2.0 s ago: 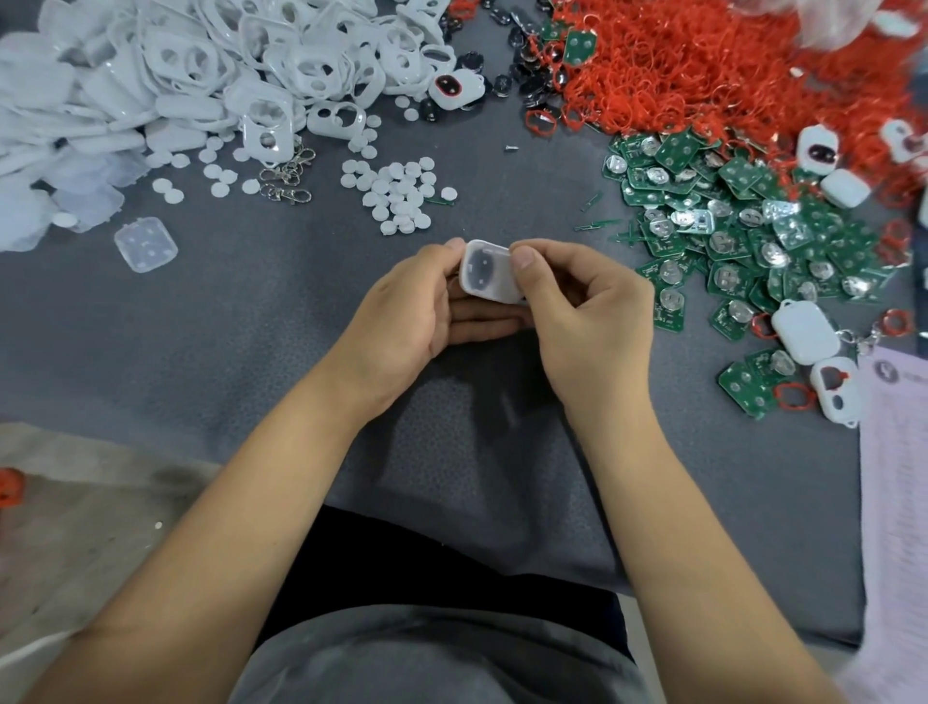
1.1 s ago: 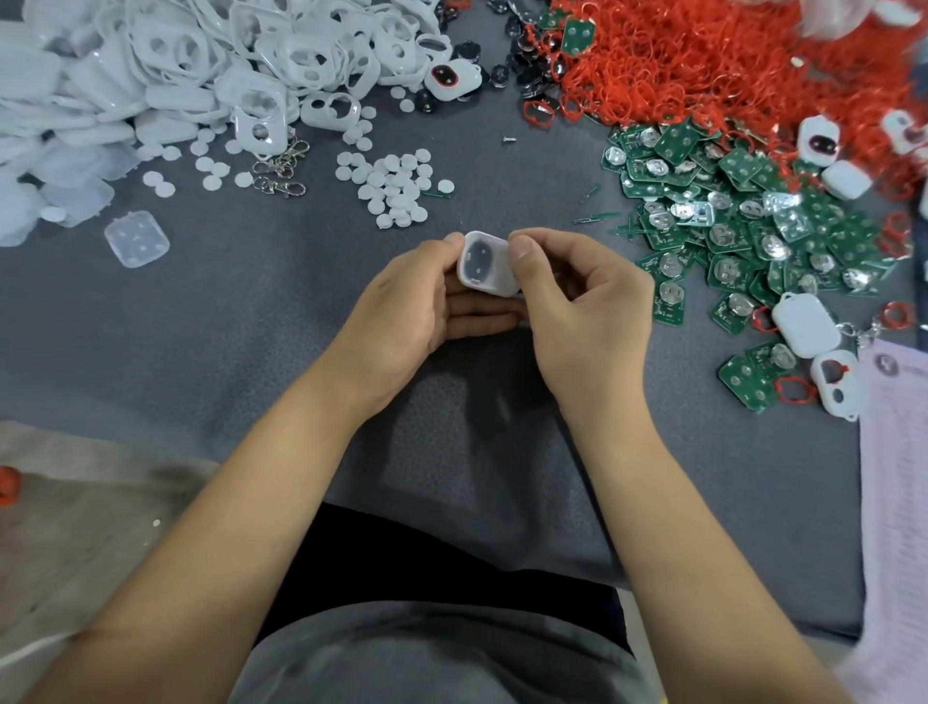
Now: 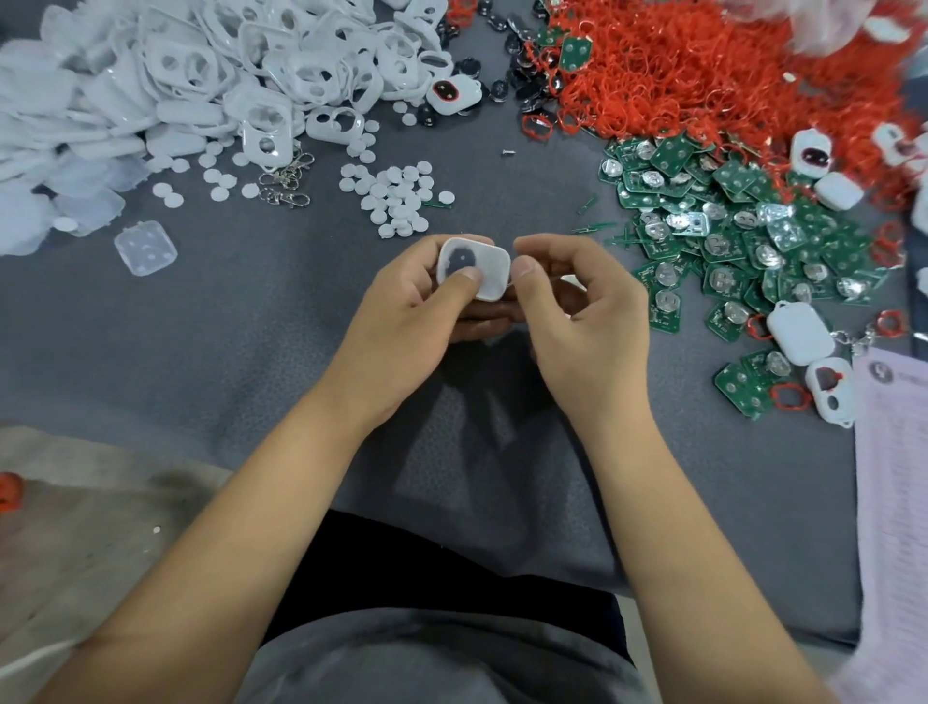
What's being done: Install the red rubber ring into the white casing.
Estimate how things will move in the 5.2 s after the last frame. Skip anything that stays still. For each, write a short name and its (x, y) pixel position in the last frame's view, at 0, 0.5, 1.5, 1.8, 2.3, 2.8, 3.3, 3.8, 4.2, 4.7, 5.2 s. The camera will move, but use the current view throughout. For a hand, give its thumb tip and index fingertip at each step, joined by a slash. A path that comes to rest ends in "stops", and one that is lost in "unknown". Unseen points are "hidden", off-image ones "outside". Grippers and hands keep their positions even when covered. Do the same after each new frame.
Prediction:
white front casing with black visor and red ring: (473, 269) (471, 270) (538, 259) (540, 262) (541, 265) (536, 257) (531, 250) (533, 253) (536, 256) (526, 250) (525, 251)
green circuit board with coin battery: (664, 308) (664, 308) (664, 308) (664, 308) (657, 307) (617, 191) (586, 228) (544, 251) (542, 255) (531, 251) (530, 252)
left hand: (469, 272)/(496, 254) (487, 273)/(498, 260) (527, 234)/(564, 248) (513, 241)/(569, 251) (507, 246)/(562, 248) (503, 236)/(552, 233) (497, 237)/(548, 235) (501, 246)/(548, 238) (505, 251)/(551, 240) (500, 248)/(549, 231) (497, 248)/(547, 233)
right hand: (531, 264)/(522, 253) (641, 241)/(622, 232) (692, 327)/(686, 320) (666, 319)/(716, 296) (645, 322)/(661, 305) (615, 204)/(637, 177) (605, 221)/(605, 209) (563, 242)/(568, 225) (561, 249)/(563, 232) (547, 266)/(551, 227) (551, 263)/(558, 221)

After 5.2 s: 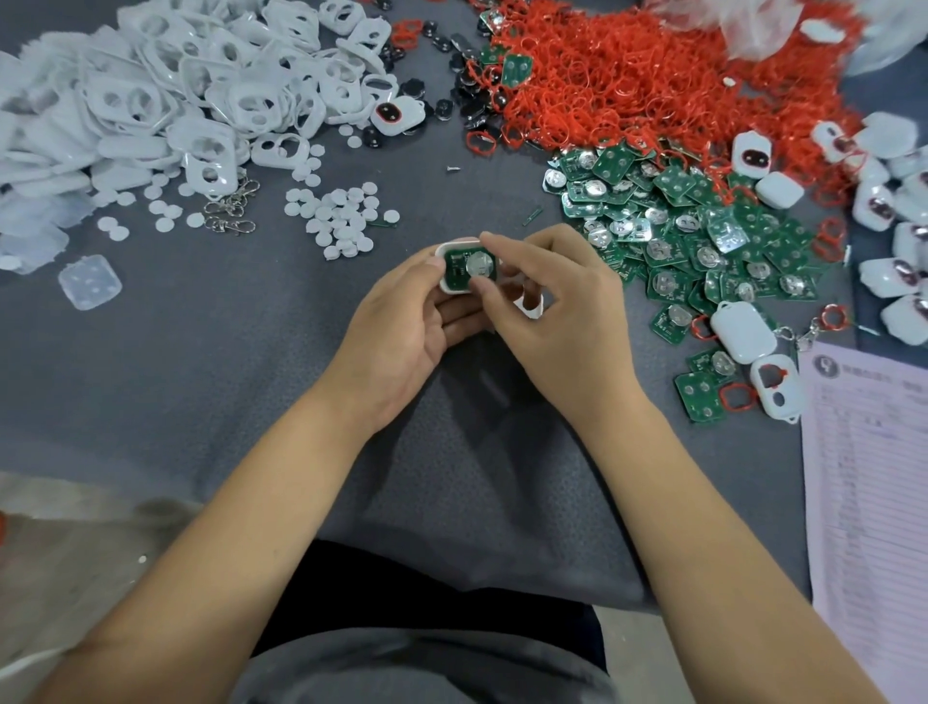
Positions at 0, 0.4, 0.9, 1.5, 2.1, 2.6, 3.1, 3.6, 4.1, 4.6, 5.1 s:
left hand: (439, 264)/(487, 247) (438, 264)/(486, 248) (444, 264)/(491, 247) (444, 266)/(493, 247) (460, 274)/(500, 254) (464, 261)/(484, 260) (465, 267)/(485, 271) (462, 262)/(481, 258) (472, 265)/(478, 248) (474, 268)/(467, 258) (478, 263)/(480, 260)
right hand: (489, 277)/(492, 235) (482, 273)/(503, 215) (494, 270)/(496, 255) (493, 276)/(497, 263) (492, 275)/(497, 260) (572, 233)/(557, 238) (546, 244)/(535, 250) (558, 238)/(547, 248) (550, 235)/(536, 240) (549, 238)/(535, 243) (508, 297)/(519, 282)

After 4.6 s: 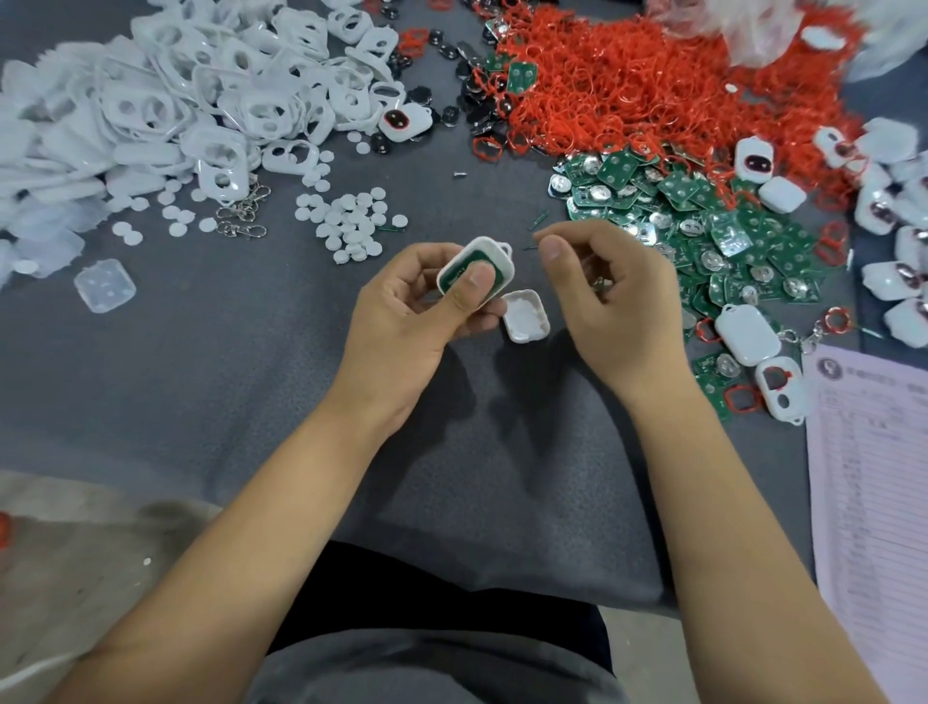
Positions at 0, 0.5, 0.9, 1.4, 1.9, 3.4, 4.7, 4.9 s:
white back cover: (525, 316) (524, 315) (541, 288) (562, 251) (582, 243) (614, 239) (631, 226) (601, 234)
left hand: (483, 272)/(476, 261) (487, 266)/(488, 264) (477, 270)/(471, 266) (464, 258)/(489, 263) (459, 262)/(492, 259) stops
right hand: (556, 242)/(542, 247) (515, 300)/(526, 285) (546, 260)/(567, 270) (578, 229)/(586, 251) (602, 210)/(583, 242) (601, 214)/(581, 208) (606, 224)/(628, 194) (586, 239)/(585, 218)

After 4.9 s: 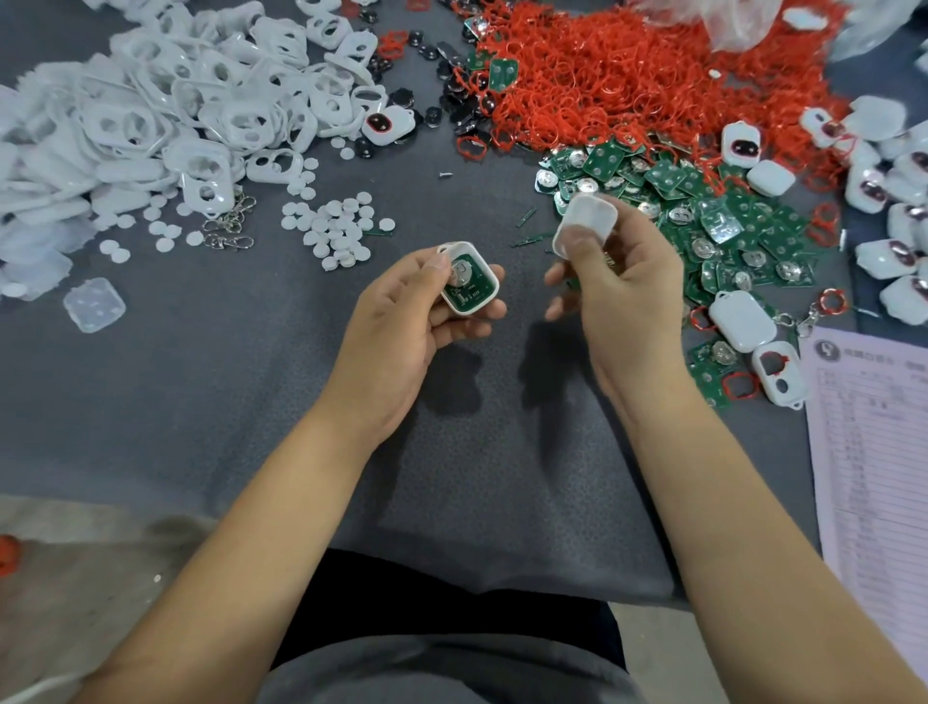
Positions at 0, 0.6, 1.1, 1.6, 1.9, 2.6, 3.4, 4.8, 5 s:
white back cover: (584, 226) (563, 242) (570, 242) (564, 258) (571, 254) (525, 245) (479, 270) stops
left hand: (440, 259)/(477, 257) (442, 259)/(477, 260) (440, 262)/(477, 259) (439, 263)/(477, 259) (441, 261)/(478, 258) (417, 255)/(476, 252) (437, 268)/(478, 257) (452, 259)/(460, 260) (450, 263)/(456, 263)
right hand: (574, 233)/(571, 212) (560, 240)/(536, 228) (543, 229)/(537, 232) (566, 251)/(533, 263) (575, 242)/(538, 251) (509, 251)/(536, 215) (457, 283)/(480, 240) (497, 265)/(487, 251) (497, 268)/(483, 255)

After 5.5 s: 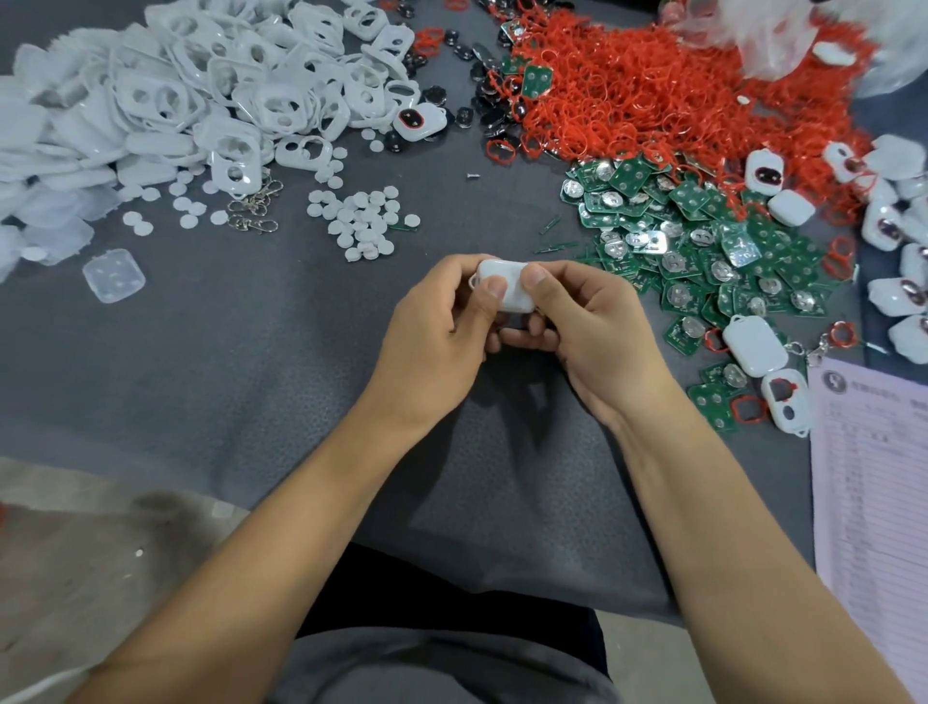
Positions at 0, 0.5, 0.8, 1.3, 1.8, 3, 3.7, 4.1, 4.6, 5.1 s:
white front casing with black visor and red ring: (505, 287) (497, 269) (497, 262) (521, 262) (619, 243) (516, 299) (527, 287) (535, 279) (597, 226) (728, 263)
white back cover: (506, 284) (497, 266) (497, 265) hidden hidden hidden hidden hidden hidden hidden
left hand: (489, 273)/(497, 271) (477, 262)/(489, 256) (478, 277)/(495, 240) (497, 293)/(498, 261) (500, 296)/(504, 266) (509, 283)/(525, 272) (514, 286)/(532, 266) (518, 288)/(527, 250) (573, 239)/(579, 224) (698, 274)/(704, 259)
right hand: (527, 271)/(508, 281) (518, 273)/(505, 258) (530, 276)/(508, 249) (535, 255)/(514, 253) (620, 244)/(606, 208) (521, 312)/(484, 277) (505, 294)/(489, 260) (519, 290)/(504, 256) (593, 241)/(584, 209) (760, 253)/(755, 253)

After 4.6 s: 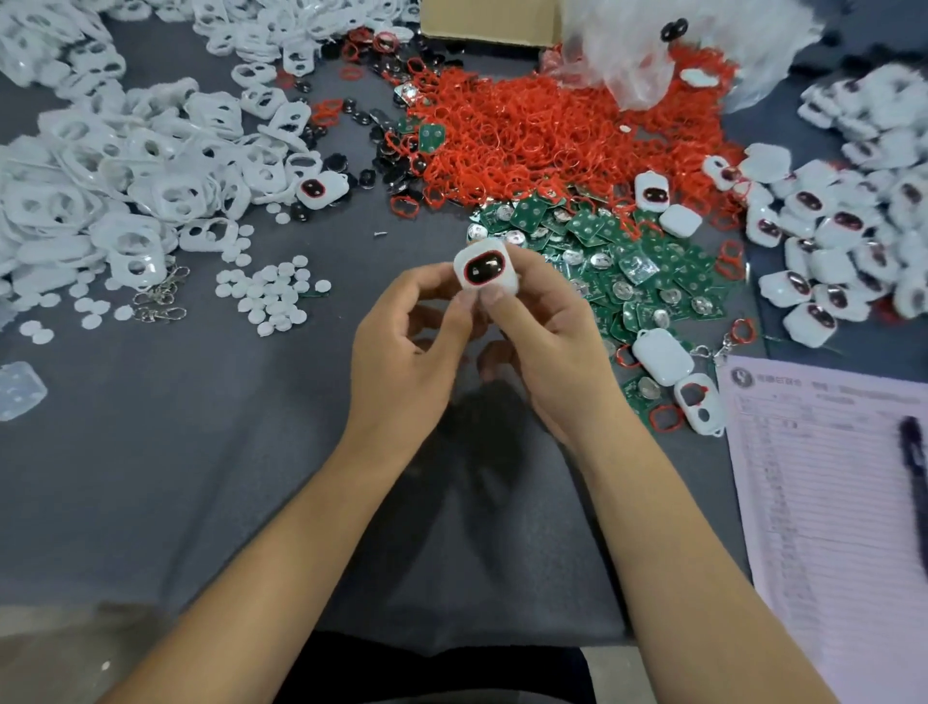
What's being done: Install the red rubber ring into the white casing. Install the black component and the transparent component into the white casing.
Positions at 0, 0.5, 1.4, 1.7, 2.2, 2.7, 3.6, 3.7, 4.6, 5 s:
white front casing with black visor and red ring: (487, 273) (618, 287) hidden hidden hidden hidden hidden hidden hidden hidden
transparent square insert: (19, 390) (19, 390) (19, 390) (19, 390) (19, 390) (19, 390) (19, 390) (19, 390) (19, 390) (1, 374)
empty white front casing with cutouts: (135, 254) hidden hidden hidden hidden hidden (115, 232) (87, 233) outside outside
white back cover: (60, 277) (60, 277) (60, 277) (60, 277) (60, 277) (60, 277) (50, 280) (36, 280) outside outside
left hand: (466, 289)/(469, 275) (592, 302)/(597, 286) (434, 287)/(448, 278) (234, 293)/(246, 283) (113, 287)/(84, 265) outside (4, 296)/outside outside outside outside
right hand: (486, 288)/(475, 258) (644, 275)/(639, 275) (462, 265)/(452, 269) (287, 268)/(284, 269) (171, 245)/(185, 241) (142, 291)/(136, 263) (130, 256)/(156, 236) (101, 257)/(128, 219) (17, 346)/outside (34, 386)/(46, 375)

